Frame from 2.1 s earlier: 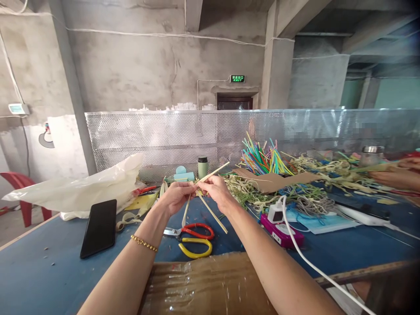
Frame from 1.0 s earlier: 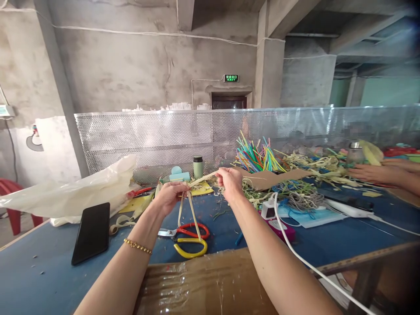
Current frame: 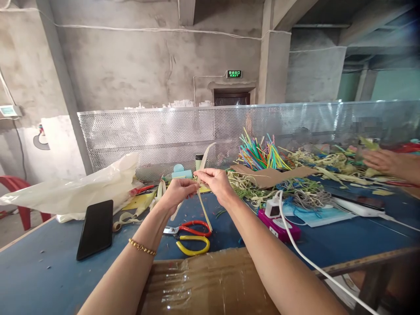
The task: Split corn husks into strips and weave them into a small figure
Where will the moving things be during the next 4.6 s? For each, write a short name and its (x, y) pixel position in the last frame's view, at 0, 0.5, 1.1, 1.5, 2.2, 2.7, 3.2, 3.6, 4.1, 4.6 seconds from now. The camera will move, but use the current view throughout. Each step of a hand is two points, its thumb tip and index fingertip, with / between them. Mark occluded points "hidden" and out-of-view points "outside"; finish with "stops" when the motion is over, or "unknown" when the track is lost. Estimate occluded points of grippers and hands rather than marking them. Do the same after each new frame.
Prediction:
left hand: (202, 185)/(199, 193) (201, 191)/(198, 195) (200, 191)/(199, 193) (198, 187)/(195, 194) (195, 186)/(195, 186) (195, 187)/(194, 186) (193, 178)/(192, 182) (194, 183)/(192, 183) (192, 182)/(189, 183) (192, 185)/(190, 186)
right hand: (195, 173)/(194, 174) (197, 174)/(196, 181) (205, 165)/(204, 171) (200, 172)/(199, 176) (195, 180)/(192, 182) (195, 181)/(191, 184) (199, 180)/(188, 183) (204, 180)/(191, 183) (194, 187)/(192, 192) (195, 188)/(195, 191)

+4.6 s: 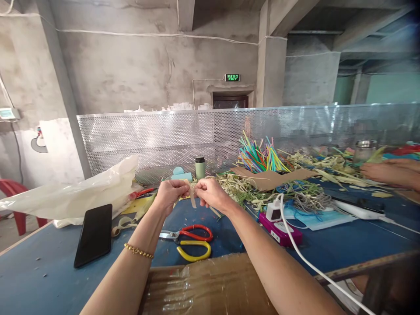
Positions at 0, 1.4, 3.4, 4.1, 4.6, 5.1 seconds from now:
partly woven corn husk strips: (192, 188) (192, 189) (184, 187) (184, 190) (187, 188) (186, 186)
left hand: (193, 188)/(190, 190) (192, 189)/(192, 191) (190, 183)/(185, 183) unknown
right hand: (195, 192)/(195, 194) (195, 190)/(196, 196) (188, 189)/(186, 188) (186, 192)/(188, 195) (188, 188)/(189, 193) (188, 187)/(188, 192)

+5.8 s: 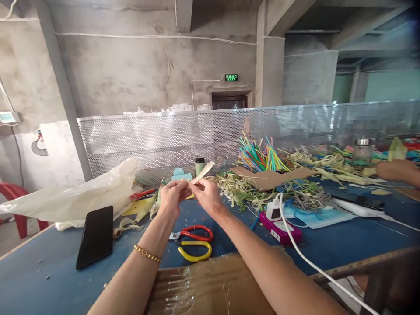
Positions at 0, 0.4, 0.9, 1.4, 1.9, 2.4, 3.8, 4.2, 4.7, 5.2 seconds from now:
partly woven corn husk strips: (190, 184) (187, 189) (191, 187) (189, 187) (190, 186) (191, 186) (192, 189) (190, 191) stops
right hand: (190, 184)/(190, 187) (191, 188)/(189, 191) (190, 189)/(190, 192) (188, 187)/(187, 184) (187, 190)/(189, 186) (187, 190)/(191, 187) (186, 192)/(193, 192) (185, 194)/(191, 194) stops

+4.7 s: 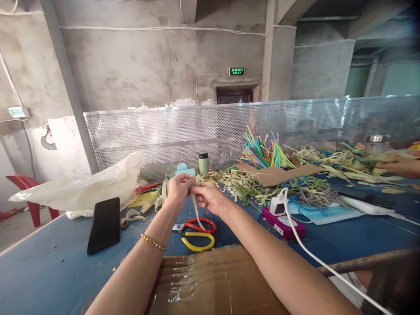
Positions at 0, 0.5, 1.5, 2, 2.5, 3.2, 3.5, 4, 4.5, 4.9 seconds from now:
partly woven corn husk strips: (193, 186) (192, 186) (188, 182) (188, 183) (197, 181) (200, 180) (201, 178) (201, 179) (198, 180) (197, 182)
right hand: (187, 191)/(193, 191) (187, 190)/(193, 189) (188, 182)/(192, 189) (191, 186)/(190, 187) (196, 179)/(199, 179) (199, 176)/(201, 181) stops

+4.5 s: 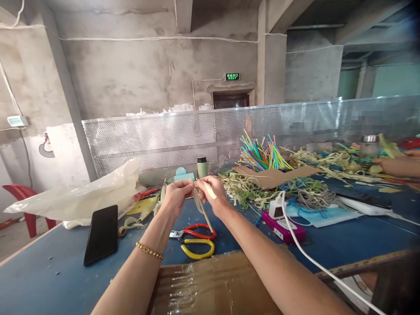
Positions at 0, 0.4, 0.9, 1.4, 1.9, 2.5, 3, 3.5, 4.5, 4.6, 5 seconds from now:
partly woven corn husk strips: (196, 186) (195, 187) (192, 188) (193, 186) (193, 187) (186, 186) (187, 187) (196, 183) (197, 185) (197, 185) (193, 187)
left hand: (198, 184)/(196, 187) (197, 186)/(194, 189) (194, 185)/(191, 186) (193, 183)/(190, 186) (193, 184)/(190, 186) (187, 184)/(183, 184) (187, 185)/(185, 184) (196, 184)/(195, 184) (200, 186)/(198, 186) (200, 187)/(198, 186) (196, 188)/(194, 186)
right hand: (198, 182)/(199, 185) (197, 181)/(199, 187) (193, 191)/(195, 194) (195, 190)/(199, 195) (195, 193)/(197, 195) (189, 198)/(190, 193) (189, 190)/(185, 190) (197, 182)/(198, 185) (199, 182)/(201, 184) (199, 182)/(200, 185) (194, 187)/(196, 190)

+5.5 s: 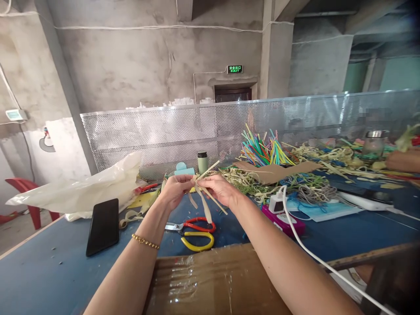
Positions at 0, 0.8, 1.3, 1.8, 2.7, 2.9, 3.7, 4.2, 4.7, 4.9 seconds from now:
left hand: (199, 182)/(199, 180) (198, 189)/(196, 190) (192, 188)/(189, 190) (188, 185)/(184, 187) (191, 180)/(190, 179) (191, 180)/(190, 179) (190, 181)/(189, 181) (192, 182)/(190, 183) (195, 187)/(195, 188) (197, 188)/(197, 190)
right hand: (196, 182)/(199, 186) (195, 188)/(198, 190) (196, 192)/(201, 191) (197, 183)/(194, 183) (199, 176)/(202, 180) (199, 178)/(202, 182) (196, 180)/(199, 183) (200, 178)/(199, 181) (195, 181)/(196, 181) (196, 179)/(197, 182)

